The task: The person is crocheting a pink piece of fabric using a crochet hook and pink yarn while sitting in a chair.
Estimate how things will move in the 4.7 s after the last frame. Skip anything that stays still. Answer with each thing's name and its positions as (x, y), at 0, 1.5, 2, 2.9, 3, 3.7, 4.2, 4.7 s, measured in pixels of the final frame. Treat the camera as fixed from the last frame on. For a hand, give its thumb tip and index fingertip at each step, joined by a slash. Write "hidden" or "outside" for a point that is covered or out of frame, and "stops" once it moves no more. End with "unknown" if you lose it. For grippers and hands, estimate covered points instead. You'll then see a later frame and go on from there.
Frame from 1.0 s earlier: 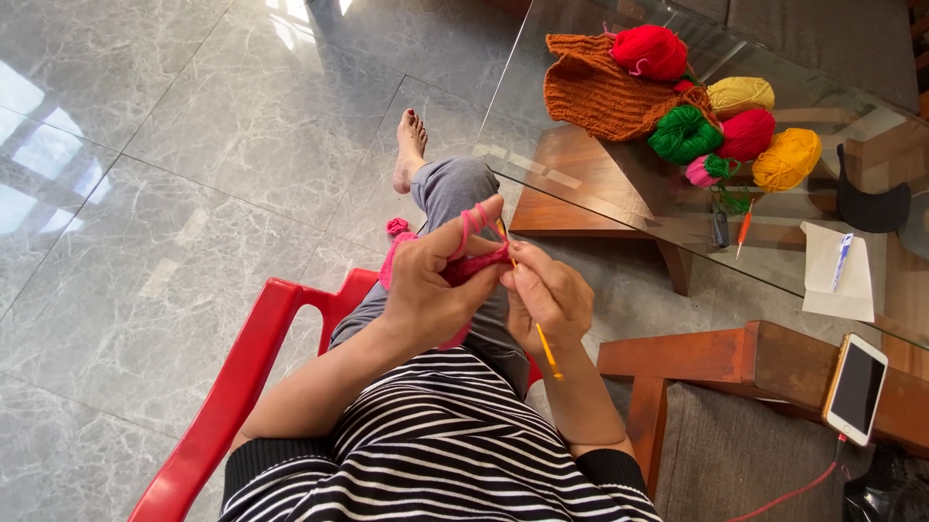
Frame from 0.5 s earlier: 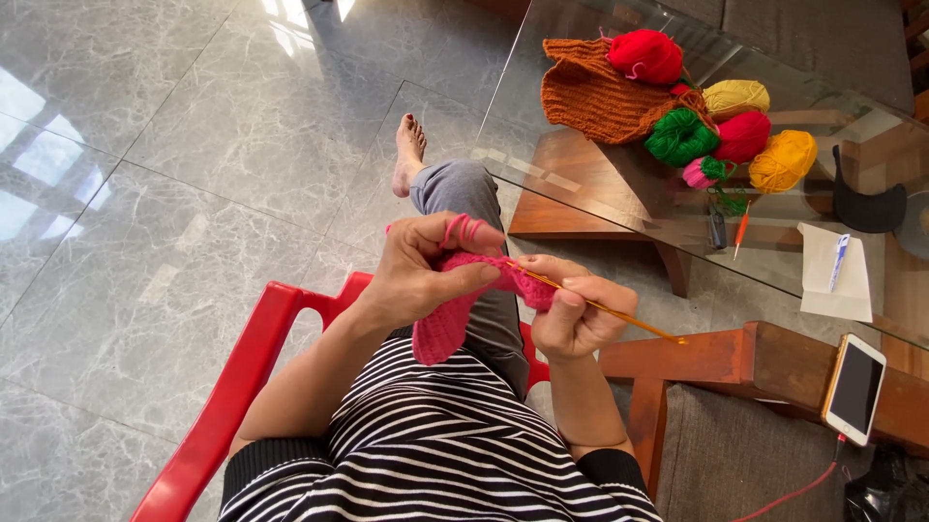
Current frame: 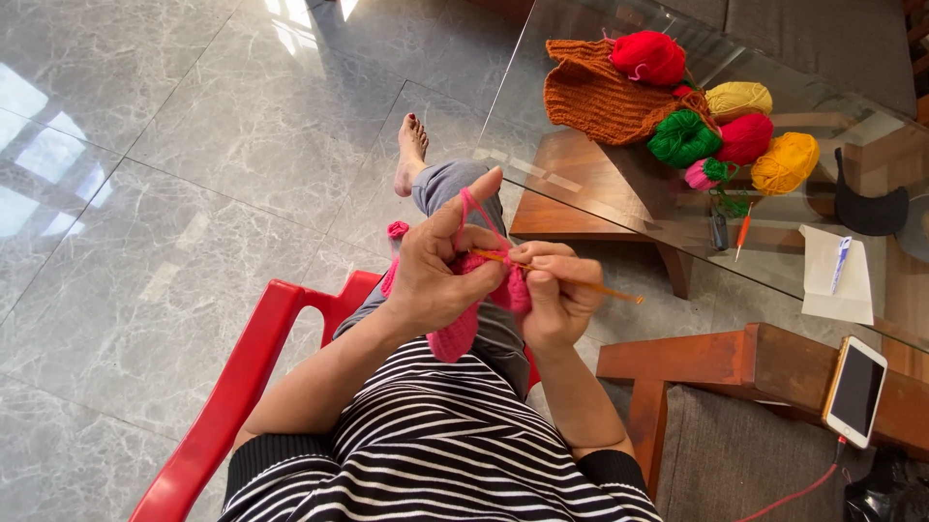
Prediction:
orange crochet hook: (557, 276) (592, 276) (548, 271) (594, 294) (594, 296) (609, 296) (597, 283) (565, 286)
pink crocheted fabric: (472, 302) (454, 322) (468, 309) (453, 312) (449, 322) (463, 297) (456, 327) (454, 285)
left hand: (503, 265)/(493, 173) (499, 305)/(517, 209) (516, 268)/(484, 174) (492, 290)/(504, 203) (488, 303)/(520, 223) (502, 297)/(519, 219) (496, 310)/(529, 244) (519, 270)/(515, 212)
right hand: (539, 270)/(540, 267) (581, 275)/(573, 273) (523, 266)/(522, 258) (572, 291)/(569, 284) (578, 296)/(571, 286) (589, 288)/(583, 286) (594, 286)/(582, 279) (529, 274)/(532, 270)

